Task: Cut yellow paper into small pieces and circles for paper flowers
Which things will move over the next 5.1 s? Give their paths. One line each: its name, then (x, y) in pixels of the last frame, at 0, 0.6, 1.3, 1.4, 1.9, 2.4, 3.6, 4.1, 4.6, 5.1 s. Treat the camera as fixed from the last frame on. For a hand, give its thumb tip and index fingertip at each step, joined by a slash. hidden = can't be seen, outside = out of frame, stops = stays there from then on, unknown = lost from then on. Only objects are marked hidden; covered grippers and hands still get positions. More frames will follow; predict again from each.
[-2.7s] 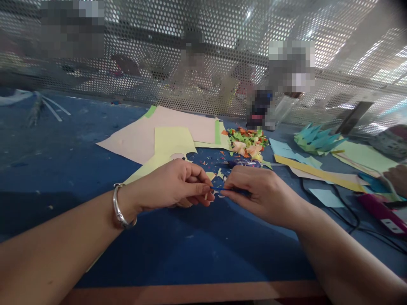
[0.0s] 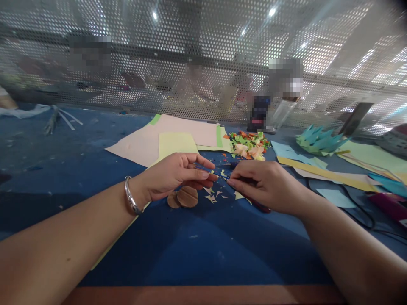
thin blue craft tool: (225, 178) (224, 179) (224, 177) (224, 177) (225, 178) (226, 178) (224, 177) (226, 177) (223, 181) (226, 199)
small yellow paper petal: (214, 175) (214, 176) (215, 176) (215, 177) (214, 176) (213, 173) (215, 170) (215, 167) (216, 174) (206, 159)
left hand: (213, 175)/(214, 169) (214, 180)/(215, 175) (217, 182)/(215, 183) (218, 182)/(216, 183) (218, 178)/(214, 182) (215, 176)/(210, 175) (219, 177)/(212, 172) (217, 170)/(210, 172) (219, 178)/(214, 175) (211, 163)/(205, 164)
right hand: (232, 182)/(234, 187) (232, 182)/(233, 188) (231, 183)/(233, 188) (231, 183)/(234, 188) (232, 183)/(235, 188) (233, 181)/(235, 188) (232, 183)/(235, 190) (232, 181)/(235, 189) (229, 187)/(231, 196) (228, 201)/(236, 209)

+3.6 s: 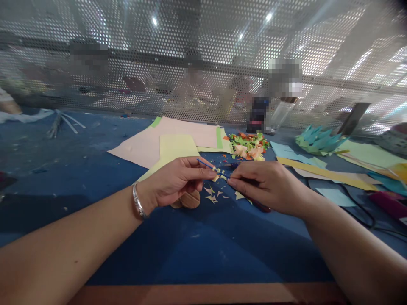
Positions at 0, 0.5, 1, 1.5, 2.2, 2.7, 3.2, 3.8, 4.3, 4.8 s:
thin blue craft tool: (225, 177) (226, 177) (224, 181) (226, 199) (239, 209) stops
small yellow paper petal: (216, 170) (216, 167) (216, 174) (207, 159) (223, 173) (220, 173) (222, 175) stops
left hand: (219, 176)/(213, 172) (217, 170)/(210, 172) (220, 177)/(215, 175) (212, 163)/(206, 164) (222, 175)/(214, 178) (224, 177)/(215, 180) (225, 178)/(216, 180) (226, 181)/(218, 181) (225, 179)/(219, 175) (220, 186)/(215, 183)
right hand: (232, 182)/(235, 190) (232, 181)/(235, 188) (229, 187)/(231, 196) (229, 200)/(237, 208) (225, 178)/(222, 175) (228, 177)/(223, 178) (228, 177)/(226, 181) (230, 178)/(226, 181) (228, 176)/(226, 180) (229, 175)/(226, 177)

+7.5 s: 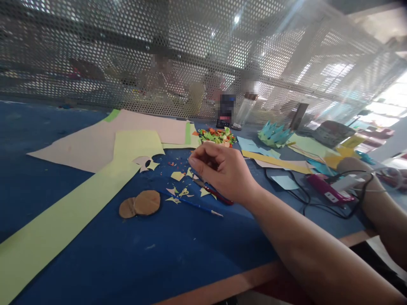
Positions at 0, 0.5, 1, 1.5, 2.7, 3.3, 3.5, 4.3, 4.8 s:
yellow paper flower bud: (178, 176) (178, 176) (178, 176) hidden (170, 158) (179, 161) stops
right hand: (193, 164)/(195, 168) (194, 163)/(195, 168) (189, 161)/(191, 168) (195, 155)/(201, 165) (188, 170)/(188, 174) (183, 167)/(184, 168) (182, 168)/(182, 169) (185, 167)/(184, 167) (182, 168)/(181, 169)

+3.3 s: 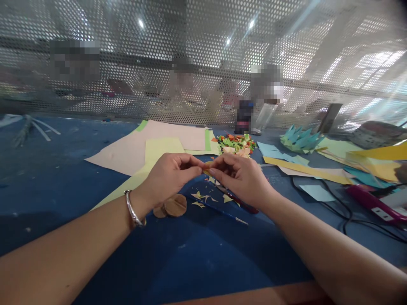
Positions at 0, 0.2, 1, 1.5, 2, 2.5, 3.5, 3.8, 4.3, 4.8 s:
left hand: (206, 169)/(206, 167) (208, 169)/(206, 166) (211, 171)/(205, 152) (207, 167)/(202, 150) (208, 169)/(205, 147) (209, 172)/(205, 153) (202, 169)/(206, 166) (204, 170)/(208, 166) (208, 171)/(208, 171) (205, 171)/(204, 169)
right hand: (211, 171)/(211, 173) (210, 173)/(210, 173) (213, 171)/(213, 172) (211, 172)/(210, 173) (214, 167)/(215, 162) (214, 170)/(215, 171) (208, 175)/(209, 174) stops

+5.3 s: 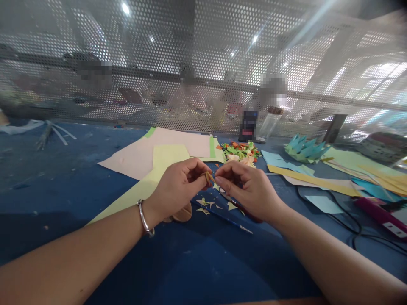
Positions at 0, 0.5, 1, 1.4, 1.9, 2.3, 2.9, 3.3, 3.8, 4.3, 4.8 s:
small yellow paper petal: (214, 178) (213, 178) (214, 177) (213, 178) (214, 180) (215, 183) (216, 184) stops
yellow paper flower bud: (209, 178) (209, 176) (211, 177) (212, 180) (213, 182) (214, 184) stops
left hand: (212, 177)/(213, 177) (213, 177)/(213, 176) (215, 177)/(215, 175) (213, 181)/(212, 179) (215, 182)/(212, 181) (214, 184)/(209, 185) (214, 187)/(209, 187) (214, 190)/(211, 189) (215, 190)/(212, 189) (213, 190)/(211, 190) (211, 189)/(210, 188)
right hand: (217, 181)/(216, 181) (217, 182)/(216, 181) (218, 181)/(216, 182) (219, 183)/(216, 183) (220, 187)/(216, 185) (221, 188)/(217, 188) (222, 190)/(217, 190) stops

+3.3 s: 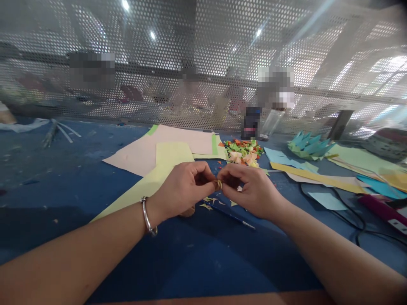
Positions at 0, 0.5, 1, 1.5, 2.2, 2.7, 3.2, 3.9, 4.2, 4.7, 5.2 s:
yellow paper flower bud: (219, 185) (218, 185) (218, 186) (216, 183) (217, 186) (217, 182) (213, 187) (211, 197) (211, 196) (222, 177) (221, 176)
left hand: (217, 186)/(214, 185) (217, 185)/(214, 185) (216, 186)/(214, 186) (214, 185)/(212, 184) (219, 187)/(212, 185) (219, 182)/(212, 180) (215, 182)/(211, 182) (218, 185)/(217, 185) (215, 179)/(215, 179) (218, 180)/(218, 179) (222, 179)/(216, 174)
right hand: (226, 187)/(223, 189) (225, 188)/(220, 189) (225, 188)/(221, 189) (223, 186)/(220, 188) (222, 186)/(218, 189) (222, 184)/(220, 186) (222, 188)/(217, 192) (220, 198)/(213, 195) (220, 196)/(213, 197) (227, 181)/(223, 177) (224, 181)/(222, 178)

